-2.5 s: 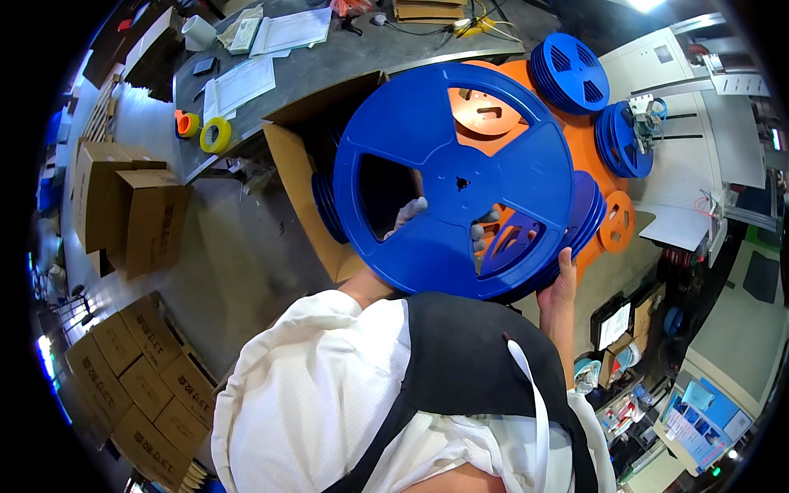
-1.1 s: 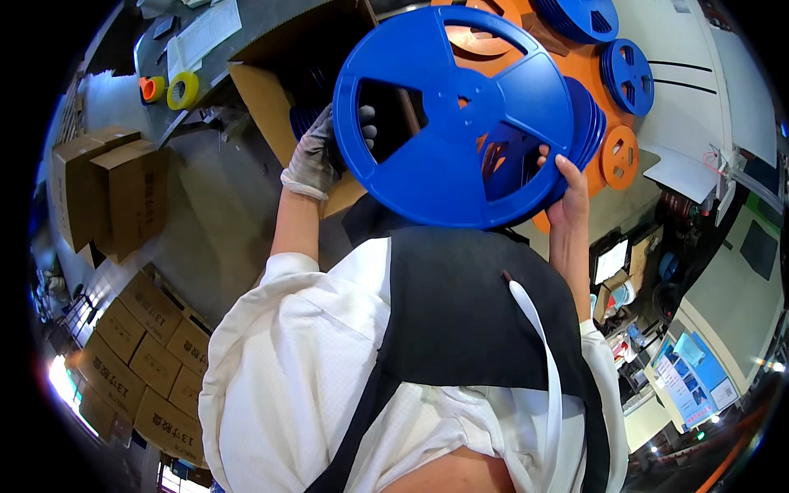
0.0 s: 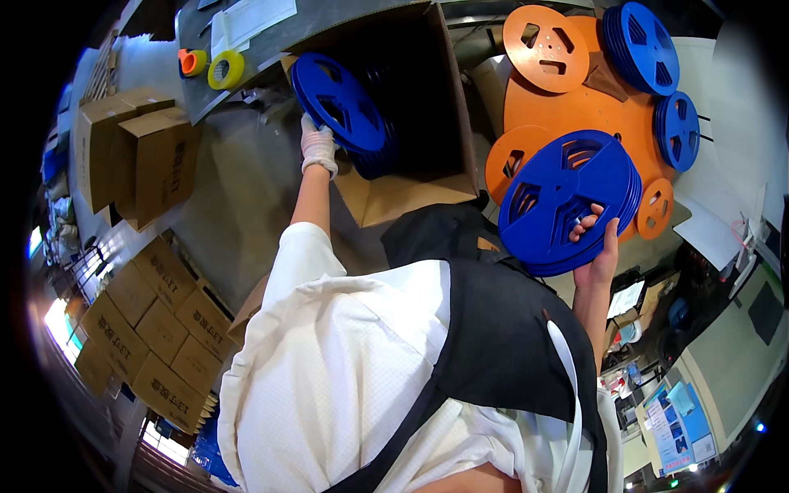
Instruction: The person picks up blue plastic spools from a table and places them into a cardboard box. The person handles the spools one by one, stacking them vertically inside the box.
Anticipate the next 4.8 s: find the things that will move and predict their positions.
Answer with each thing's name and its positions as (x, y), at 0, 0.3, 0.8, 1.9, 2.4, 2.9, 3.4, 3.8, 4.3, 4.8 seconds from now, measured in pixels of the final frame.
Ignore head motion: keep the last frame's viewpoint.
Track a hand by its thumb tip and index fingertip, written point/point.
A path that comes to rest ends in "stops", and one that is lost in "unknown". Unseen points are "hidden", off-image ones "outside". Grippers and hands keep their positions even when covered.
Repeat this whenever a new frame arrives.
blue plastic spool bunch: (339, 102) (358, 92) (374, 93) hidden hidden hidden hidden hidden hidden hidden
blue plastic spool bunch: hidden hidden hidden (483, 129) (473, 141) (525, 176) (526, 185) (536, 186) (446, 130) (344, 100)
stack of blue plastic spools: (570, 201) (573, 203) (591, 193) (607, 225) (604, 220) (600, 226) (596, 233) (599, 230) (567, 172) (567, 191)
left hand: (332, 121)/(318, 109) (346, 112)/(336, 97) (378, 127)/(350, 112) (463, 147)/(519, 147) (446, 168)/(506, 160) (491, 199)/(543, 213) (479, 50)/(489, 62) (429, 121)/(441, 129) (343, 148)/(352, 121) (333, 120)/(325, 108)
right hand: (618, 219)/(595, 206) (622, 230)/(597, 212) (656, 257)/(631, 226) (639, 248)/(626, 226) (646, 250)/(630, 233) (628, 246)/(614, 219) (612, 241)/(614, 220) (609, 237)/(612, 219) (622, 182)/(599, 174) (619, 213)/(595, 200)

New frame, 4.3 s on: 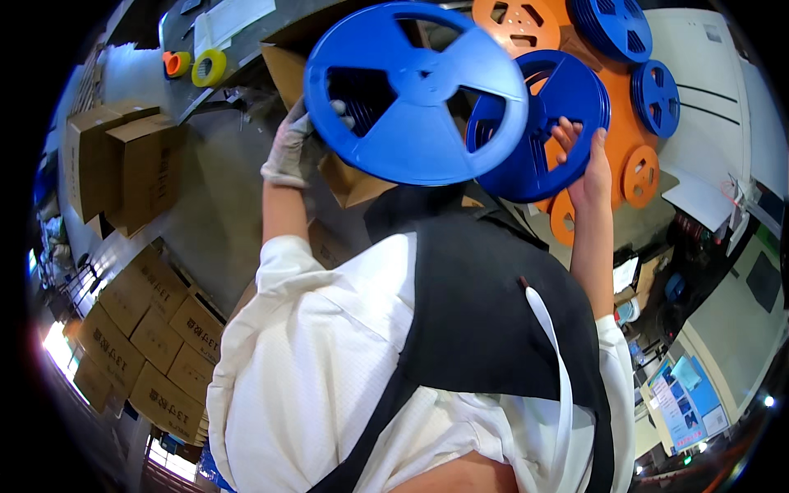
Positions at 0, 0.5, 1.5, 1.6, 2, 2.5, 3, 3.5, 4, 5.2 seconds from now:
blue plastic spool bunch: (418, 91) (322, 84) hidden hidden hidden hidden hidden hidden hidden hidden
stack of blue plastic spools: (542, 126) (545, 145) (551, 125) (547, 123) (554, 117) (590, 176) (593, 150) (601, 125) (511, 117) hidden
left hand: (319, 112)/(328, 91) (312, 104)/(304, 93) (391, 83)/(374, 66) (407, 70)/(393, 51) (531, 135)/(512, 84) (424, 95)/(485, 99) (399, 93)/(463, 85) (361, 98)/(378, 82) (505, 139)/(538, 121) unknown
right hand: (599, 130)/(575, 125) (600, 160)/(575, 152) (638, 205)/(619, 187) (637, 200)/(616, 181) (632, 180)/(593, 145) (643, 207)/(622, 181) (660, 220)/(639, 184) (676, 217)/(660, 178) (513, 223)/(537, 158) (537, 166)/(528, 161)

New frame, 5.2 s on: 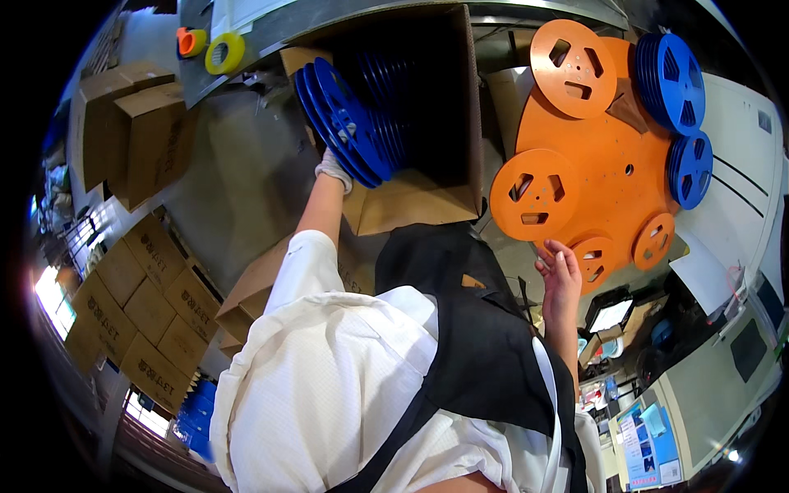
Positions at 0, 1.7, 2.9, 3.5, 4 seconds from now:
stack of blue plastic spools: (672, 83) (675, 82) (552, 186) (564, 207) (551, 216)
right hand: (561, 253)/(553, 243) (633, 49)/(640, 58) (660, 274)/(631, 260) (670, 310)/(632, 280) (635, 279)/(592, 258)

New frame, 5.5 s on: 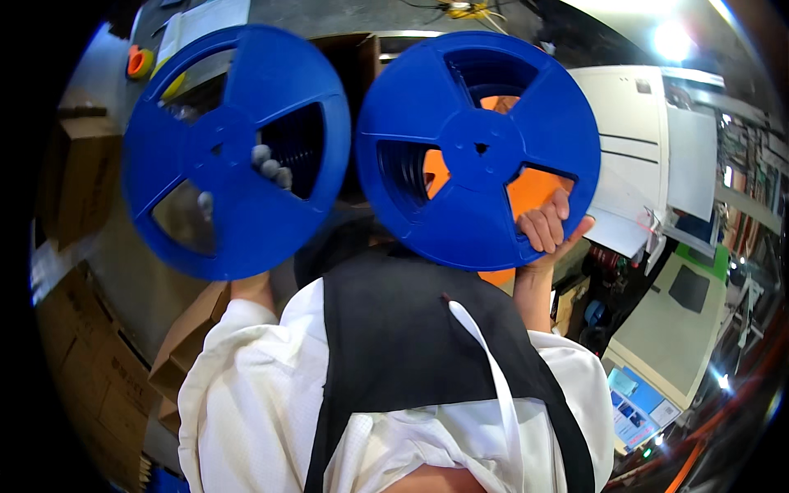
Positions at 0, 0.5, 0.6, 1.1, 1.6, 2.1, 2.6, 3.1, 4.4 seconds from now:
stack of blue plastic spools: (480, 150) (461, 146) (447, 147) (468, 181) (477, 178) (488, 122) (479, 157) (475, 154) (428, 105)
blue plastic spool bunch: (232, 152) (411, 146) (389, 141) (298, 154) (304, 153) (369, 175) (377, 199) (229, 173) (306, 157)
left hand: (209, 199)/(253, 144) (399, 167)/(383, 137) (410, 166)/(400, 142) (279, 195)/(336, 158) (290, 188)/(347, 153) (356, 199)/(392, 174) (352, 219)/(389, 195) (214, 206)/(248, 174) (317, 174)/(348, 146)
right hand: (596, 220)/(566, 216) (478, 181)/(452, 169) (431, 193)/(420, 168) (518, 183)/(497, 172) (560, 200)/(534, 178) (471, 132)/(487, 109) (446, 126)/(467, 101) (594, 211)/(568, 189) (445, 196)/(443, 162)

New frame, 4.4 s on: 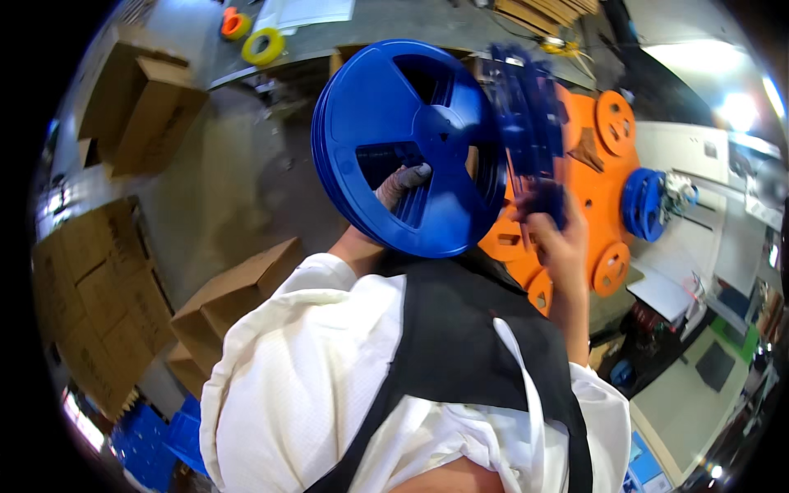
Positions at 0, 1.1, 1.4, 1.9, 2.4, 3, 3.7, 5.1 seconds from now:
stack of blue plastic spools: (530, 129) (509, 208) (511, 208) (516, 201) (536, 186) (557, 212) (573, 222) (569, 233)
blue plastic spool bunch: (412, 148) (351, 125) (354, 123) (370, 106) hidden hidden hidden hidden
left hand: (422, 164)/(452, 148) (355, 130)/(356, 130) (354, 126)/(356, 128) (338, 176)/(351, 185) (348, 169)/(350, 170) (474, 152)/(470, 112) (514, 200)/(506, 171) (417, 159)/(470, 156)
right hand: (530, 213)/(533, 183) (545, 240)/(540, 235) (543, 237)/(536, 236) (556, 235)/(547, 229) (605, 256)/(598, 233) (618, 297)/(610, 265) (622, 276)/(613, 251) (622, 298)/(609, 262)

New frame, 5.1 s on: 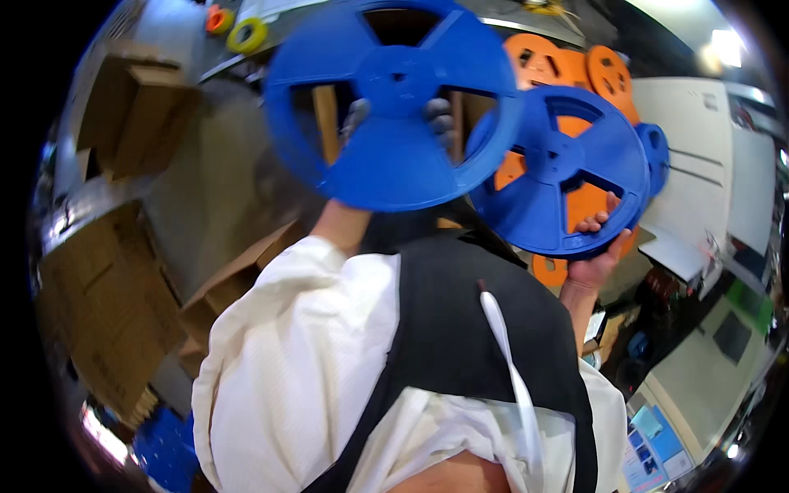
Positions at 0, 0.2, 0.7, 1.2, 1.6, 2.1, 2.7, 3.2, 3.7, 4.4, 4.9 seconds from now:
stack of blue plastic spools: (561, 166) (566, 165) (569, 140) (527, 136) (571, 182) (593, 163) (526, 62) (444, 108) (419, 152) (348, 143) (333, 99)
left hand: (374, 91)/(434, 87) (335, 92)/(364, 89) (337, 101)/(347, 100) (455, 126)/(489, 130) (462, 147)/(487, 134) (354, 128)/(360, 124) (438, 122)/(448, 107) (452, 158)/(466, 134) (411, 198)/(416, 176) (357, 150)/(353, 142) (345, 101)/(340, 98)
right hand: (630, 232)/(611, 196) (638, 254)/(625, 214) (652, 234)/(634, 186) (491, 186)/(509, 143) (620, 194)/(619, 176) (655, 245)/(654, 225) (540, 159)/(558, 111) (409, 207)/(404, 145) (343, 149)/(332, 56) (451, 163)/(453, 158) (451, 174)/(453, 167)

